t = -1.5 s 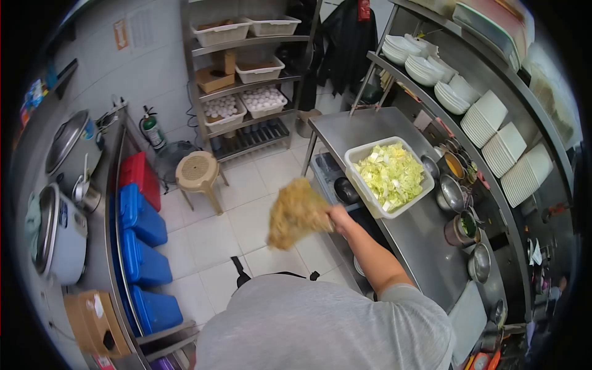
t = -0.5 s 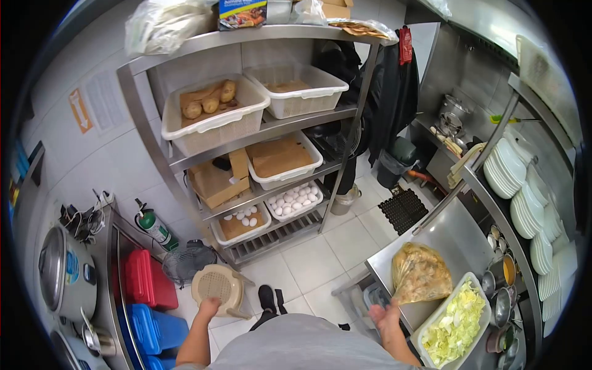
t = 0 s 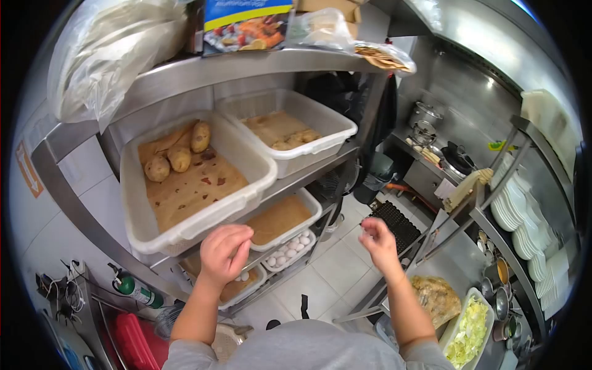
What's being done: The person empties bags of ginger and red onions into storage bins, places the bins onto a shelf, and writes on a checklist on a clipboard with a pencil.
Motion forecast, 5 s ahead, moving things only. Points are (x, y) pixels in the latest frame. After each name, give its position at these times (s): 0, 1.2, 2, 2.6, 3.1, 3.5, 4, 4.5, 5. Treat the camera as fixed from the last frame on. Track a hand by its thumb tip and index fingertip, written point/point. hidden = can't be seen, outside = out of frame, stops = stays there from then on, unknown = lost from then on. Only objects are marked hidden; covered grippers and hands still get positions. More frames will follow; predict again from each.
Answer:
yellow plastic bag: (435, 299) (435, 299) (435, 299) (435, 299) (456, 321) (504, 317) (457, 302) (445, 315) (448, 317)
white plastic ginger bin: (289, 129) (359, 201) (359, 283) (363, 282) (387, 303) (409, 315) (439, 316) (428, 321) (428, 321)
batch of ginger roots: (435, 299) (435, 299) (435, 299) (435, 299) (456, 321) (506, 316) (455, 303) (440, 317) (442, 317)
white bin of chopped cabbage: (468, 331) (468, 331) (459, 350) (479, 354) stops
left hand: (247, 241)/(248, 234) (351, 229)/(353, 224) (344, 312)/(349, 293) (347, 311)/(351, 292) (372, 316)/(378, 301) (392, 319)/(398, 310) (440, 286)/(444, 274) (455, 308)/(462, 299) (458, 298)/(454, 296)
right hand: (361, 238)/(365, 224) (371, 284)/(371, 278) (440, 366)/outside (444, 346)/(440, 349) (469, 332)/(464, 332) (514, 315)/(510, 318) (472, 329)/(474, 328) (454, 313)/(454, 315) (464, 311)/(462, 312)

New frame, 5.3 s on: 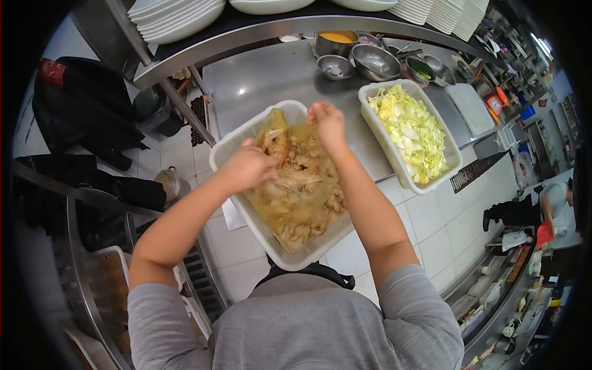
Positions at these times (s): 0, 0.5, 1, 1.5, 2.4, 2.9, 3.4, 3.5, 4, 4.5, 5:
yellow plastic bag: (294, 180) (290, 163) (298, 181) (315, 136) (193, 167) (220, 247) (217, 291) (200, 306) (131, 362) (167, 344) (371, 290)
white plastic ginger bin: (290, 185) (290, 185) (290, 185) (290, 185) (290, 185) (301, 177) (277, 237) (244, 256) (80, 293) (61, 293) hidden
batch of ginger roots: (294, 176) (307, 177) (307, 177) (307, 177) (307, 177) (305, 166) (267, 241) (229, 267) (71, 306) (56, 301) hidden
left hand: (274, 178)/(264, 175) (221, 159)/(227, 151) (296, 128)/(291, 125) (263, 86)/(264, 85) (134, 184)/(136, 187) (253, 212)/(244, 205) (243, 277)/(233, 261) (217, 304)/(206, 290) (101, 356)/(98, 352) (169, 345)/(162, 340) (212, 310)/(211, 308)
right hand: (317, 104)/(312, 110) (277, 216)/(271, 213) (308, 127)/(310, 123) (331, 65)/(332, 65) (342, 133)/(347, 114) (359, 183)/(365, 165) (351, 261)/(349, 250) (333, 275)/(328, 262) (69, 234)/(69, 237) (152, 320)/(133, 312) (389, 287)/(388, 286)

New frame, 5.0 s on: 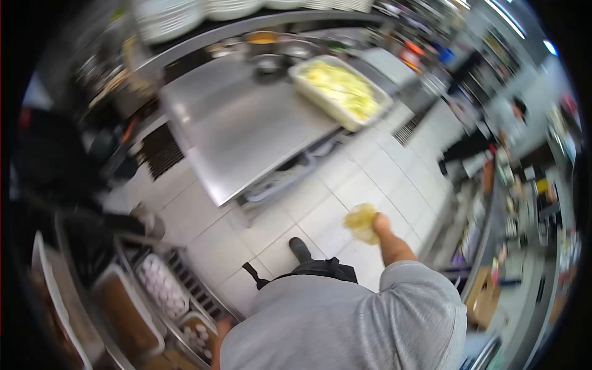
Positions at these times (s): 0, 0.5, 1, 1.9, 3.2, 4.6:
yellow plastic bag: (363, 223) (415, 267) (448, 207) (468, 125) (450, 72) hidden
left hand: (227, 313)/(225, 314) (324, 246)/(321, 250) (367, 178)/(362, 180) (462, 113)/(460, 107) (449, 71)/(449, 70) (458, 85)/(457, 84)
right hand: (376, 215)/(376, 217) (426, 266)/(424, 266) (456, 216)/(455, 214) (470, 125)/(469, 124) (470, 90)/(469, 91) (474, 114)/(473, 113)

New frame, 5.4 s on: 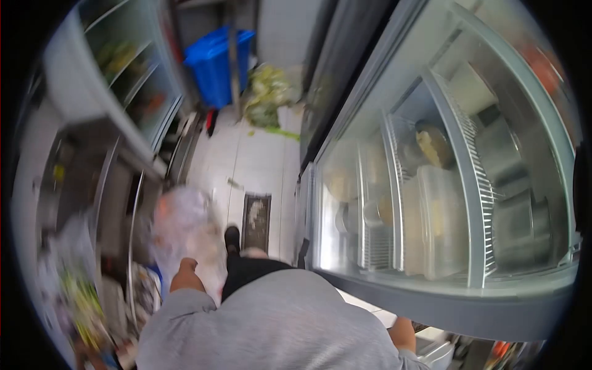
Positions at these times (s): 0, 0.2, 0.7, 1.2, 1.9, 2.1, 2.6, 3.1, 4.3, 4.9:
left hand: (195, 258)/(194, 257) (198, 150)/(196, 148) (258, 95)/(257, 99) (179, 127)/(178, 132) (254, 22)/(252, 19) (246, 26)/(240, 22) (246, 26)/(239, 24) (248, 27)/(240, 25) stops
right hand: (382, 299)/(381, 300) (336, 298)/(336, 299) (300, 214)/(299, 215) (296, 105)/(297, 106) (293, 73)/(296, 74) (295, 67)/(296, 64) (275, 73)/(276, 76) (294, 81)/(297, 84) (282, 81)/(281, 82) (294, 73)/(297, 73)

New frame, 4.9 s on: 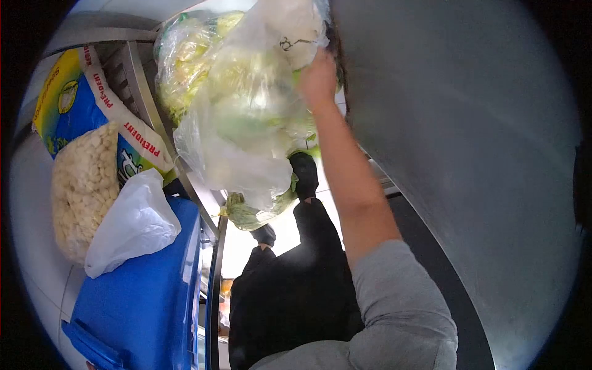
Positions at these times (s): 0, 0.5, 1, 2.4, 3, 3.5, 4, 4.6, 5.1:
clear and white plastic bags of produce: (273, 65) (279, 63) (285, 61) (241, 110) (243, 108) (237, 114) (259, 198) (297, 283) (314, 311)

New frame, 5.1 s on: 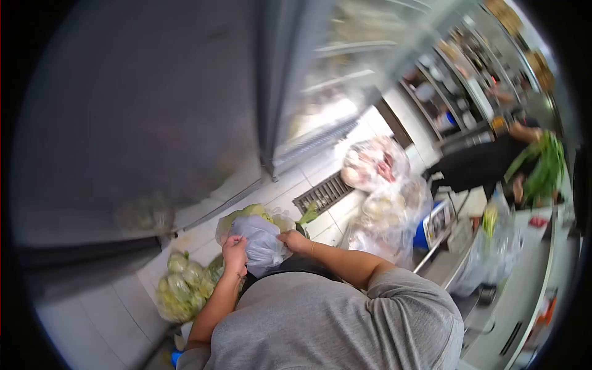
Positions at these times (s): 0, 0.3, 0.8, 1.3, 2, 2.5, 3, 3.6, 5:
clear and white plastic bags of produce: (256, 237) (341, 206) (420, 165) (443, 143) (449, 97) (431, 49) (416, 19) outside outside
left hand: (245, 236)/(242, 238) (328, 193)/(324, 195) (431, 147)/(428, 146) (448, 135)/(447, 133) (450, 90)/(449, 89) (434, 45)/(433, 45) (412, 10)/(411, 11) outside outside
right hand: (275, 236)/(281, 244) (345, 215)/(347, 223) (430, 178)/(427, 181) (445, 155)/(444, 158) (451, 105)/(452, 107) (435, 58)/(436, 59) (417, 21)/(420, 23) outside outside

